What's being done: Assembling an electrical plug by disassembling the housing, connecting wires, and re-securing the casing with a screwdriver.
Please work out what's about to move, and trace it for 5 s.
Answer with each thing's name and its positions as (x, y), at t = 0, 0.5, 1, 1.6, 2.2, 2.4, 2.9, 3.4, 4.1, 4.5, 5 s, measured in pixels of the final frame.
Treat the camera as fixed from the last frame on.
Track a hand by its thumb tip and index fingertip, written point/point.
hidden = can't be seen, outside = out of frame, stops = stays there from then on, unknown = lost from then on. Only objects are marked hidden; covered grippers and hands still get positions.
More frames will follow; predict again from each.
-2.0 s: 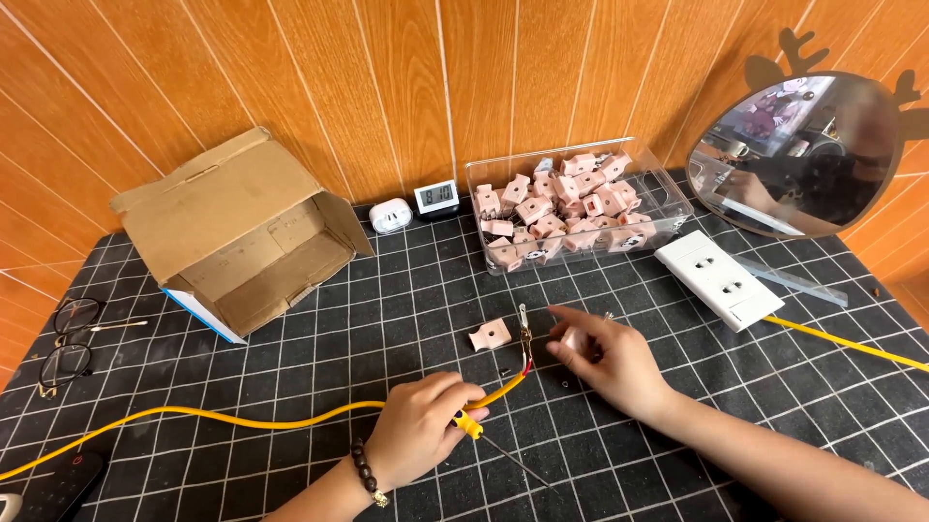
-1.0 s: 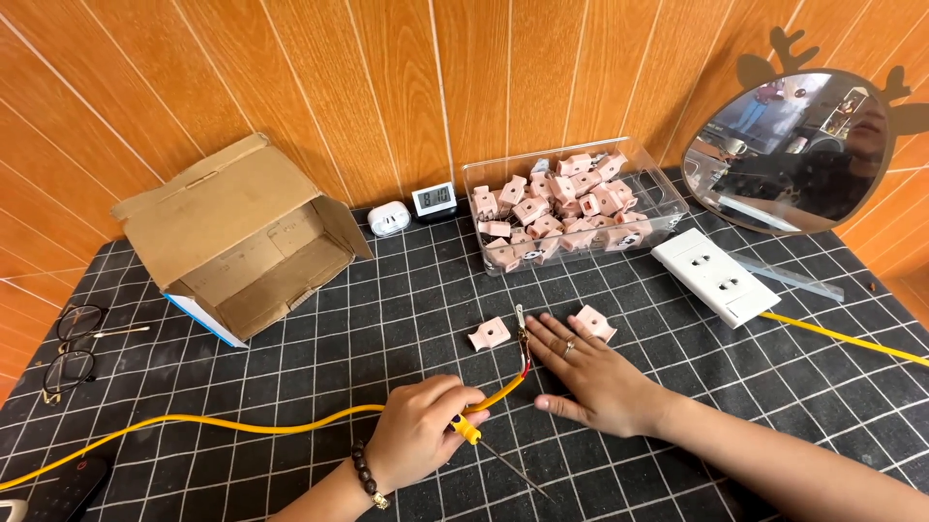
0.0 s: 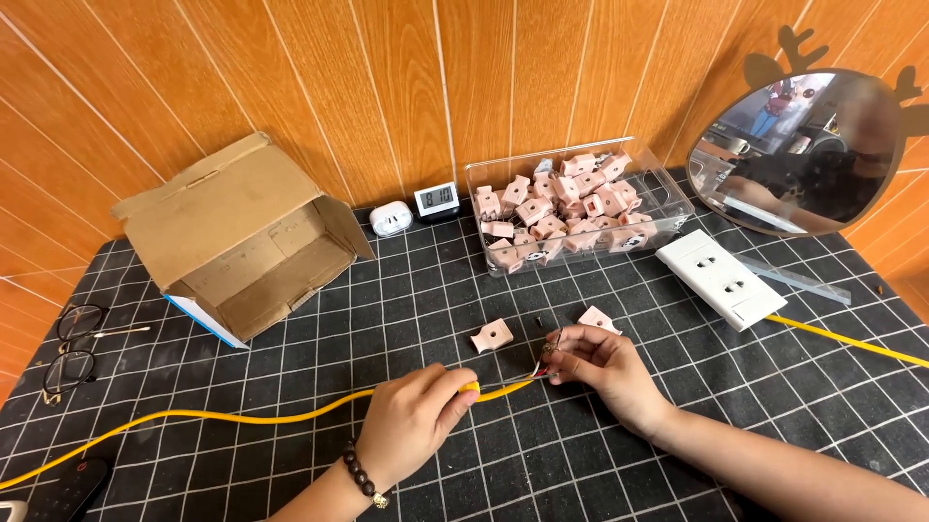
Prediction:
yellow and blue screwdriver: (470, 387) (466, 375) (468, 378) (471, 379) (473, 385) (475, 382) (472, 385) (482, 422) (480, 421) (481, 425) (489, 437)
metal plug prong: (547, 357) (544, 349) (544, 360) (546, 363) (551, 359) (550, 357) (549, 356) (552, 356) (542, 361) (523, 367) (523, 367)
metal plug prong: (556, 342) (554, 343) (554, 348) (559, 350) hidden hidden hidden hidden (535, 328) (535, 328) (556, 360)
left hand: (475, 392)/(470, 383) (465, 381)/(467, 366) (460, 383)/(474, 377) (465, 385)/(472, 377) (464, 390)/(474, 374) (461, 391)/(479, 374) (463, 384)/(474, 372) (485, 428)/(478, 411) (476, 416)/(474, 406) (481, 418)/(475, 407) (484, 439)/(489, 411)
right hand: (554, 358)/(548, 339) (556, 363)/(556, 338) (562, 356)/(548, 354) (563, 357)/(552, 358) (556, 361)/(549, 364) (555, 359)/(550, 362) (555, 358)/(550, 360) (557, 355)/(549, 356) (552, 358)/(553, 359) (586, 323)/(543, 340) (559, 357)/(550, 359)

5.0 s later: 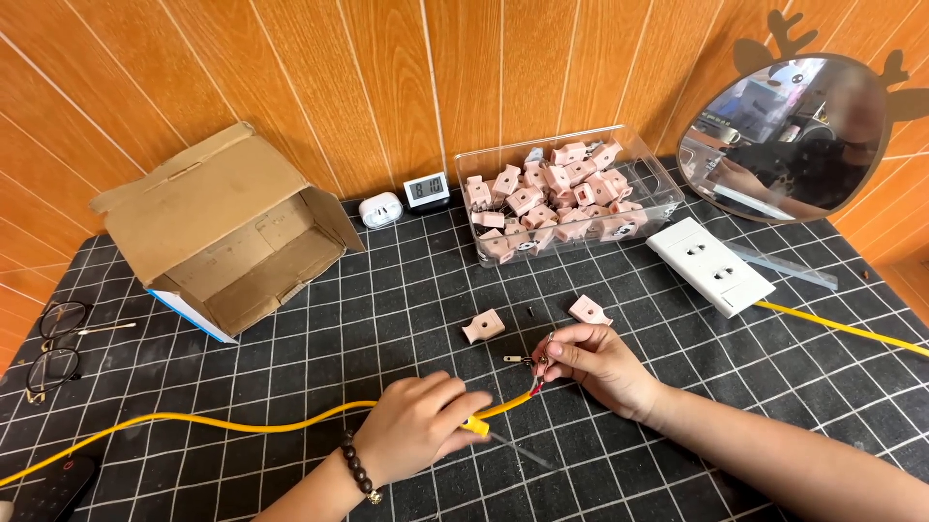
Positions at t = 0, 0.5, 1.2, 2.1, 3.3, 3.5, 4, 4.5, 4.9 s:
yellow electrical cable: (266, 429) (264, 429) (270, 428) (265, 431) (265, 426) (256, 422) (226, 358) stops
yellow and blue screwdriver: (480, 429) (461, 369) (464, 376) (463, 374) (466, 415) (456, 397) (453, 418) (472, 489) (470, 484)
metal plug prong: (547, 351) (548, 348) (544, 352) (543, 348) (545, 340) (547, 344) (525, 403) (517, 446) (512, 436)
left hand: (476, 432)/(480, 404) (449, 374)/(460, 358) (444, 386)/(470, 372) (459, 391)/(471, 361) (460, 409)/(461, 395) (458, 387)/(450, 375) (450, 397)/(476, 365) (495, 438)/(505, 433) (491, 431)/(498, 428)
right hand: (551, 348)/(541, 350) (552, 348)/(541, 353) (548, 353)/(542, 357) (543, 351)/(541, 358) (554, 338)/(549, 339) (552, 342)/(548, 342) (530, 415)/(524, 408) (547, 396)/(536, 368) (572, 322)/(581, 306)

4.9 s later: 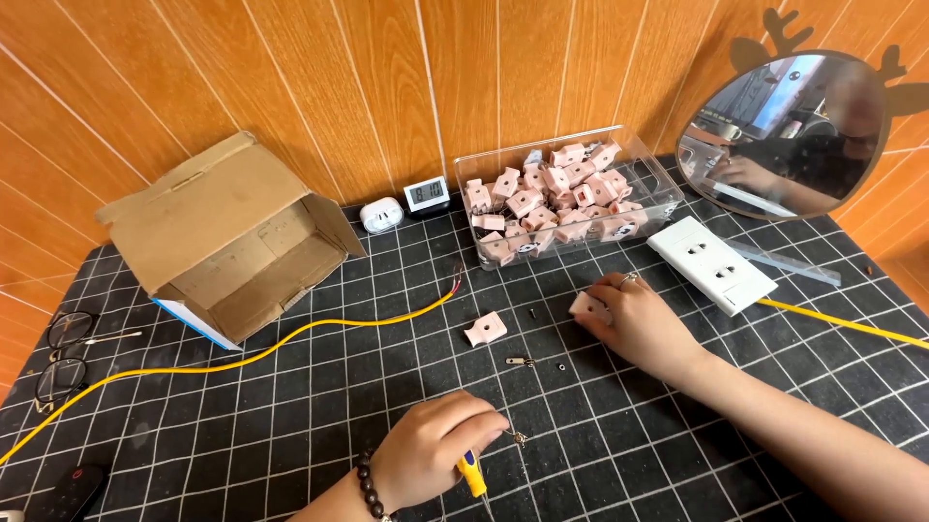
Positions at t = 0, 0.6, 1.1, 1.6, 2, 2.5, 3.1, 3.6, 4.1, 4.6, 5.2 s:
yellow and blue screwdriver: (476, 483) (469, 501) (478, 502) (481, 497) (450, 383) (473, 384) (475, 391) (473, 388) (477, 388) (480, 391) (472, 383)
pink plug housing half: (588, 307) (532, 440) (533, 450) (533, 445) (552, 350) stops
metal plug prong: (517, 435) (520, 437) (523, 439) (523, 434) (541, 337) (542, 330) (541, 337) stops
left hand: (496, 430)/(503, 427) (495, 437)/(507, 424) (500, 437)/(513, 427) (500, 433)/(508, 422) (473, 389)/(465, 363) (473, 405)/(469, 387) (468, 400)/(466, 391) (472, 406)/(468, 369) (475, 403)/(477, 392) (480, 409)/(482, 397) (462, 388)/(484, 384)
right hand: (575, 322)/(584, 305) (532, 461)/(533, 471) (526, 459)/(534, 478) (523, 447)/(538, 471) (545, 359)/(531, 361) (544, 351)/(537, 359) (545, 356)/(537, 355) (544, 359)/(563, 375) (543, 363)/(558, 377) (542, 367)/(545, 375) (545, 360)/(545, 368)

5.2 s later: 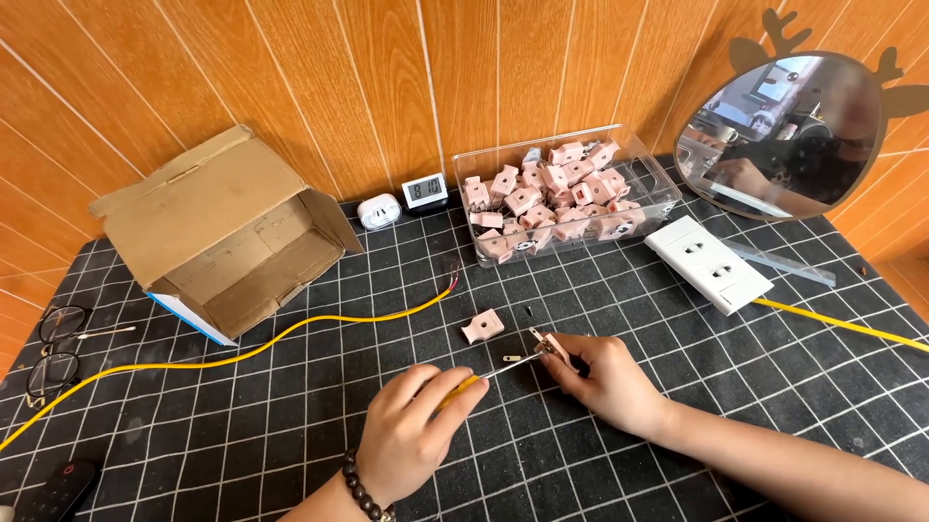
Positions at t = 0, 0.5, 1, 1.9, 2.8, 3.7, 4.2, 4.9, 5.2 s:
yellow and blue screwdriver: (470, 383) (455, 379) (460, 448) (448, 452) (448, 415) (468, 395) (470, 400) (475, 412) (477, 391)
pink plug housing half: (555, 349) (552, 348) (550, 377) (527, 425) (527, 404) (547, 351) stops
metal plug prong: (514, 358) (514, 358) (496, 400) (506, 426) (511, 397) (536, 341) stops
metal plug prong: (539, 338) (543, 331) (537, 354) (508, 410) (514, 384) (546, 335) stops
left hand: (460, 388)/(483, 383) (459, 385)/(467, 362) (488, 416)/(501, 389) (489, 424)/(496, 413) (481, 411)/(475, 388) (466, 408)/(470, 388) (471, 411)/(470, 392) (481, 420)/(481, 405) (471, 410)/(477, 397)
right hand: (543, 359)/(544, 367) (549, 343)/(527, 349) (548, 364)/(516, 383) (522, 457)/(525, 452) (524, 410)/(513, 424) (540, 355)/(541, 384) stops

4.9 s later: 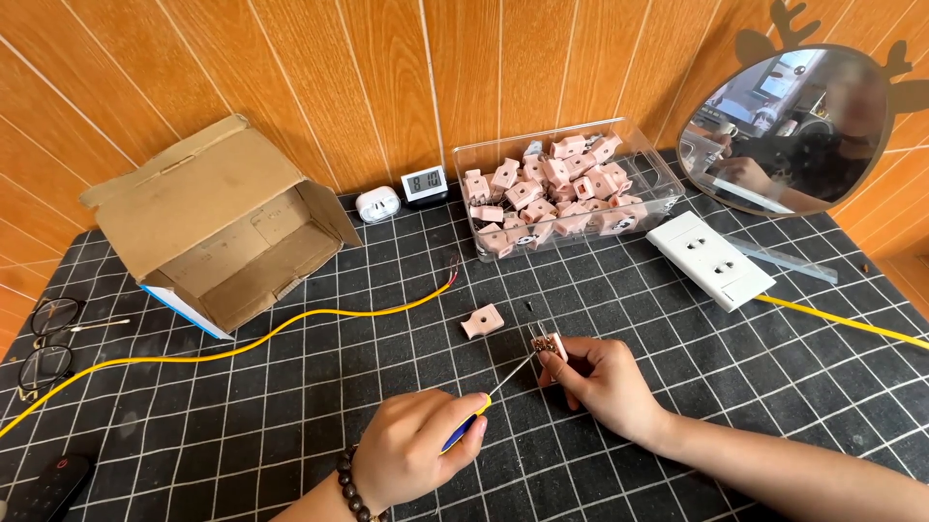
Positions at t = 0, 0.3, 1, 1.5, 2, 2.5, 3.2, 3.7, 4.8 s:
yellow and blue screwdriver: (476, 410) (478, 389) (475, 385) (482, 391) (472, 392) (430, 344) (437, 361) stops
pink plug housing half: (482, 320) (482, 320) (482, 320) (482, 320) (482, 320) (482, 320) (504, 341) (520, 356) (520, 402)
pink plug housing half: (550, 352) (551, 350) (549, 354) (549, 353) (551, 353) (561, 337) (538, 342) (544, 356) (552, 372)
left hand: (483, 419)/(482, 403) (473, 409)/(478, 395) (474, 402)/(475, 392) (480, 406)/(486, 402) (460, 400)/(486, 386) (413, 377)/(441, 337) (437, 389)/(453, 349) (458, 392)/(469, 358) (536, 429)/(512, 374)
right hand: (543, 356)/(546, 385) (544, 357)/(548, 383) (541, 359)/(546, 388) (542, 357)/(548, 387) (543, 356)/(551, 388) (556, 336)/(538, 341) (541, 351)/(518, 335) (541, 358)/(524, 368) (553, 370)/(522, 381)

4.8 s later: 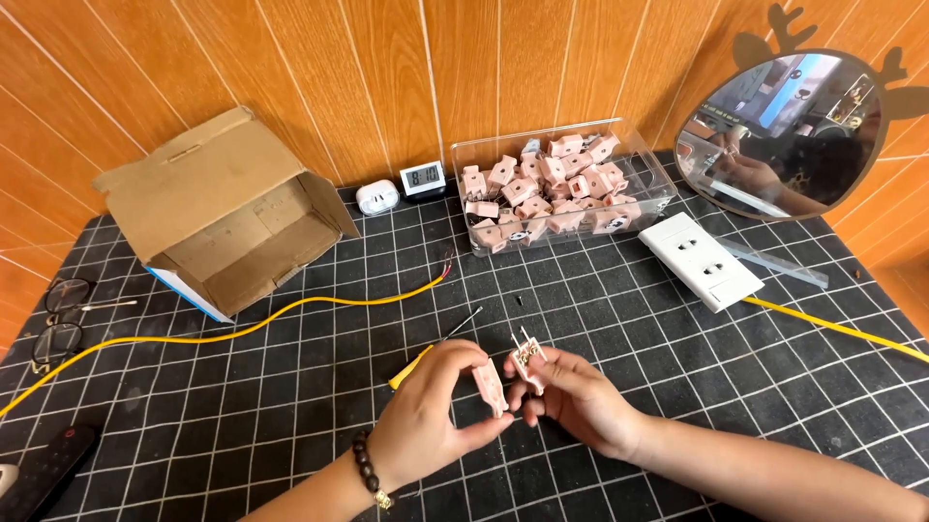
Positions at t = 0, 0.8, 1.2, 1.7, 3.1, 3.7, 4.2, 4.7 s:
pink plug housing half: (489, 387) (486, 375) (492, 381) (488, 382) (521, 317) (529, 333) (519, 345) (488, 371)
pink plug housing half: (530, 364) (511, 371) (508, 379) (507, 382) (529, 325) (542, 341) (535, 347) (507, 376)
metal plug prong: (518, 347) (498, 346) (489, 346) (486, 348) (506, 320) hidden hidden (486, 352)
metal plug prong: (527, 339) (511, 348) (502, 345) (500, 348) (512, 312) hidden hidden (499, 352)
left hand: (509, 416)/(488, 363) (507, 408)/(490, 346) (515, 411)/(500, 357) (518, 412)/(501, 359) (486, 382)/(479, 337) (478, 375)/(480, 360) (489, 389)/(485, 389) (498, 393)/(496, 387)
right hand: (531, 361)/(501, 372) (528, 358)/(493, 364) (519, 374)/(487, 368) (516, 379)/(483, 371) (526, 331)/(505, 291) (541, 337)/(508, 343) (520, 352)/(507, 349) (498, 409)/(477, 380)

